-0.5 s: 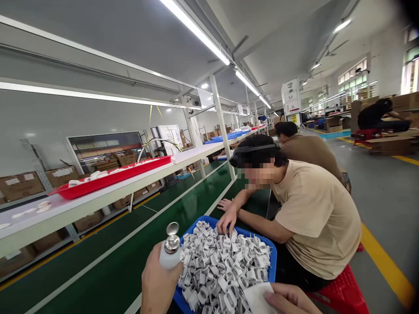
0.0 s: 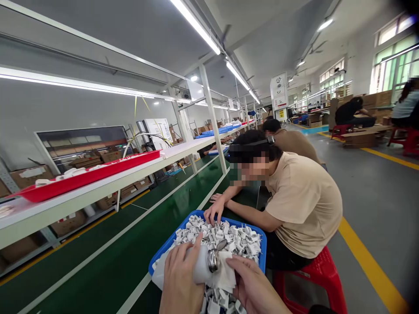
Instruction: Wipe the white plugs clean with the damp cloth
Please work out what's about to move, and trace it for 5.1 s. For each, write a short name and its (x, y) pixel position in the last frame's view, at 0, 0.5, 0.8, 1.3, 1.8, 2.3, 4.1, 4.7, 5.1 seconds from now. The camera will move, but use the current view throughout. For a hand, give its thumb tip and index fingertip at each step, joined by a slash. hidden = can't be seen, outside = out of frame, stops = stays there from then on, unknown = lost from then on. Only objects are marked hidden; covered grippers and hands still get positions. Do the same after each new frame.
white cloth: (240, 281) (228, 277) (229, 279) (228, 281) (229, 280) (227, 284) hidden outside outside
plastic dispenser bottle with metal cap: (185, 266) (186, 264) (186, 263) (187, 263) (188, 264) (190, 267) (125, 306) stops
left hand: (194, 271)/(201, 235) (188, 273)/(210, 235) (189, 273)/(213, 235) (188, 272)/(212, 236) (190, 273)/(212, 236) (195, 281)/(212, 240) outside outside outside

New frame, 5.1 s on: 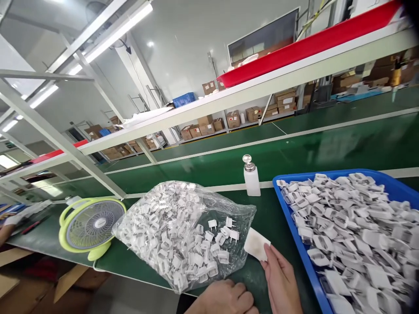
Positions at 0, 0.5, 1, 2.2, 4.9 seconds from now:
white cloth: (257, 244) (259, 243) (267, 268) (257, 269) hidden
white plug: hidden hidden (244, 244) (251, 267) (361, 249)
left hand: outside/(248, 313) (231, 255)/(237, 258) (241, 241)/(241, 251) (244, 274)/(255, 277) (402, 267)/(364, 240)
right hand: (268, 245)/(267, 246) (271, 244)/(266, 237) (281, 265)/(267, 253) (266, 296)/(250, 262) unknown

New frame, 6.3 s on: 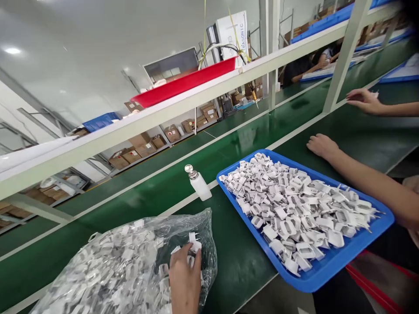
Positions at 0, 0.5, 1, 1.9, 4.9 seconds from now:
white cloth: hidden hidden (272, 300) (236, 248) (298, 313)
white plug: (196, 247) (234, 248) (234, 252) (236, 255) hidden
left hand: (197, 250)/(194, 247) (234, 256)/(235, 254) (235, 255)/(235, 250) (229, 258)/(234, 250) unknown

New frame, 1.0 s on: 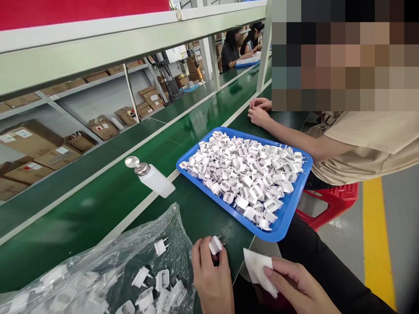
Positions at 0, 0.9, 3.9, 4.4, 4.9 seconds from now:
white cloth: (259, 270) (215, 236) (300, 282) hidden hidden
white plug: (215, 245) (219, 247) hidden (240, 208) (237, 210)
right hand: (262, 272)/(270, 296) (223, 250)/(216, 260) (321, 306)/outside unknown

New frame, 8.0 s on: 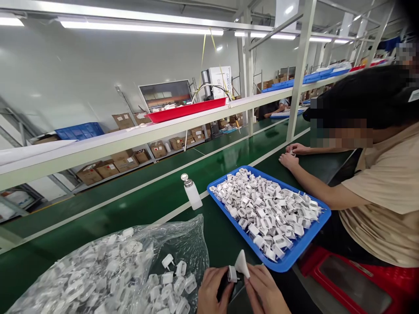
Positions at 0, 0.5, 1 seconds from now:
white cloth: (242, 264) (227, 263) (237, 292)
right hand: (245, 279)/(235, 271) (234, 276)/(225, 286) (247, 309)/(230, 289)

